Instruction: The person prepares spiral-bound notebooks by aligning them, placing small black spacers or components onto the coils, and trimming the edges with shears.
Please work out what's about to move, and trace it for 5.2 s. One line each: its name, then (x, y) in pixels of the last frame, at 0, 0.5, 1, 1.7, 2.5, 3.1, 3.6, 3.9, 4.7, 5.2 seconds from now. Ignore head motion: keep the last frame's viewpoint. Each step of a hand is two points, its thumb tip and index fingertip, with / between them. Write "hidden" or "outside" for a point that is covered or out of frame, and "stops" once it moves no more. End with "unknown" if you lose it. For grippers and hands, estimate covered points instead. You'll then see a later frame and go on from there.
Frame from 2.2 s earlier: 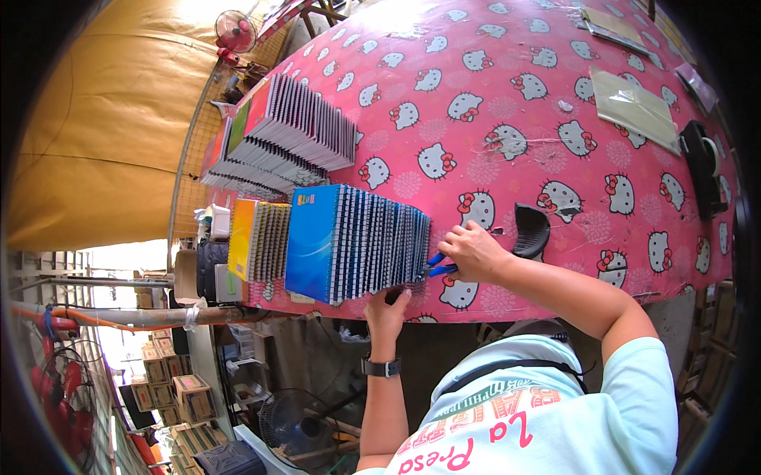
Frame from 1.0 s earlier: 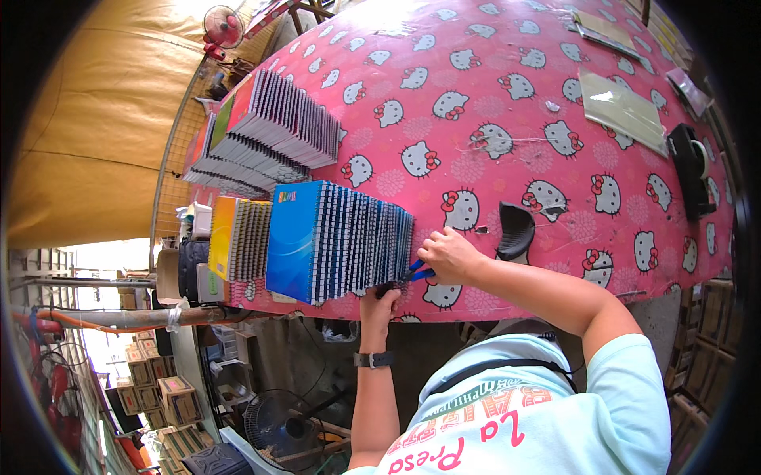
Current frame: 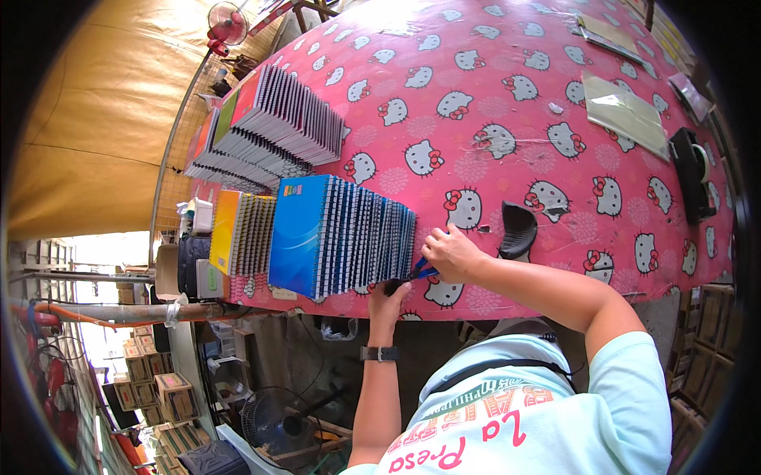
blue-handled cutting pliers: (419, 271) (422, 271) (423, 270) (419, 270) (424, 269) (485, 243) (498, 238) (465, 194) (417, 211) (445, 216)
stack of blue spiral notebooks: (337, 236) (337, 236) (337, 236) (337, 236) (337, 236) (337, 236) (337, 236) (337, 236) (341, 239) (361, 206)
bunch of black coil clippings: (392, 286) (392, 286) (395, 285) (393, 285) (404, 284) (294, 337) hidden hidden hidden hidden
left hand: (405, 284)/(401, 284) (404, 283)/(398, 283) (406, 283)/(401, 282) (405, 284)/(399, 282) (413, 281)/(400, 277) (294, 330)/(291, 333) (342, 326)/(342, 323) (380, 295)/(387, 290) (407, 283)/(402, 273) (386, 261)/(382, 251)
right hand: (438, 270)/(435, 254) (441, 273)/(439, 259) (442, 267)/(435, 251) (439, 264)/(434, 251) (441, 265)/(440, 256) (480, 255)/(483, 235) (477, 248)/(495, 239) (454, 188)/(453, 190) (402, 195)/(402, 211) (434, 202)/(430, 210)

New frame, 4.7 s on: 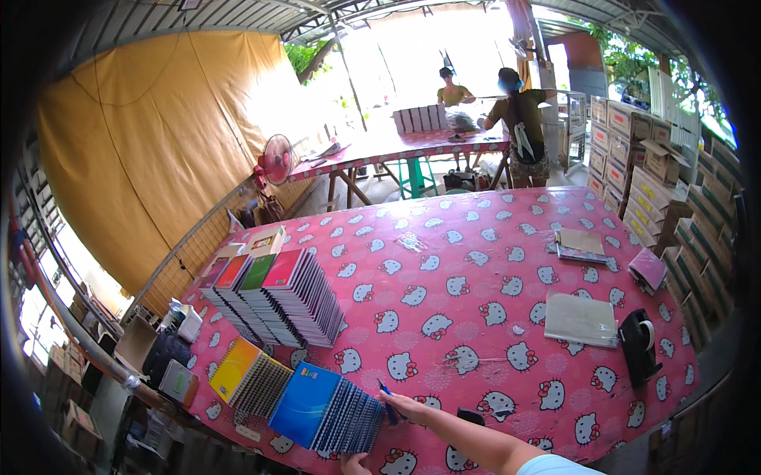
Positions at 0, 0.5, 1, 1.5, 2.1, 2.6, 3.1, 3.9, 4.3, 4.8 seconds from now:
blue-handled cutting pliers: (388, 404) (411, 412) (428, 398) (410, 426) (332, 415) (335, 416) (334, 419) (345, 421) (348, 425) (354, 421)
stack of blue spiral notebooks: (325, 411) (344, 389) (371, 367) stops
left hand: (365, 457)/(362, 448) (349, 436)/(348, 428) (361, 421)/(366, 403) (342, 375)/(313, 310) (358, 389)/(356, 321) (349, 387)/(354, 318) (346, 386)/(353, 319) (350, 384)/(355, 317) stops
right hand: (379, 390)/(375, 401) (404, 400)/(399, 405) (423, 389)/(423, 392) (398, 436)/(412, 407) (337, 431)/(337, 404) (340, 430)/(343, 404) (339, 428)/(346, 405) (346, 432)/(354, 408) (353, 430)/(348, 422) (349, 436)/(357, 418)

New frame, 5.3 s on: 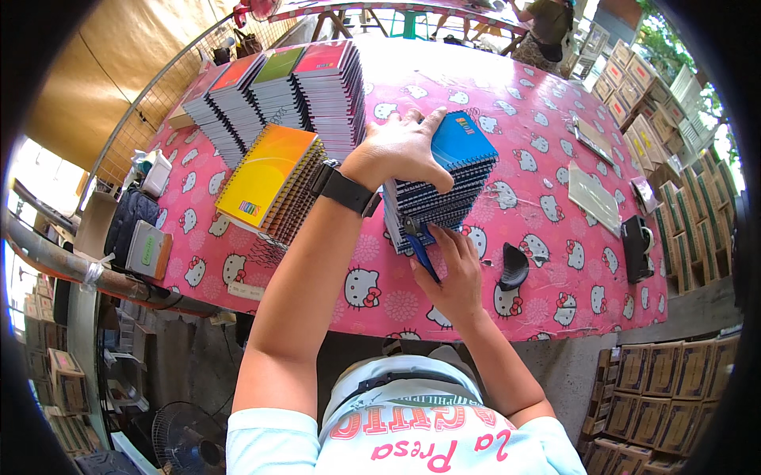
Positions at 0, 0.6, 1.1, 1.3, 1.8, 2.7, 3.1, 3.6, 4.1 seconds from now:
blue-handled cutting pliers: (419, 246) (422, 245) (416, 249) (411, 265) (421, 252) (421, 252) (421, 255) (424, 254) (421, 264)
right hand: (417, 262)/(434, 226) (424, 259)/(420, 242) (414, 263)/(427, 234) (406, 287)/(414, 258) (419, 264)/(424, 242) (419, 268)/(424, 247) (420, 267)/(433, 236) (423, 268)/(437, 236) (420, 274)/(422, 255)

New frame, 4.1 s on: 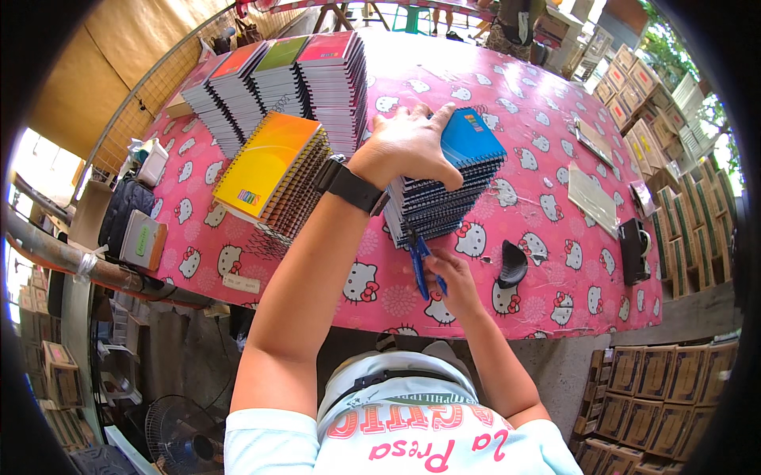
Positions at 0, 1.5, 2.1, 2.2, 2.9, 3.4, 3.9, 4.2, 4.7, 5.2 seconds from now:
left hand: (441, 184)/(440, 105) (442, 186)/(440, 107) (440, 185)/(439, 105) (440, 184)/(439, 105) (444, 185)/(440, 106) (441, 185)/(438, 106) (443, 185)/(439, 106) (446, 185)/(441, 104) (499, 113)/(453, 112) (493, 119)/(451, 121)
right hand: (420, 270)/(422, 250) (422, 269)/(422, 250) (418, 270)/(433, 242) (417, 269)/(434, 240) (419, 274)/(427, 253) (415, 288)/(419, 266) (423, 275)/(435, 247) (423, 270)/(423, 254) (416, 278)/(428, 250) (418, 275)/(430, 249)

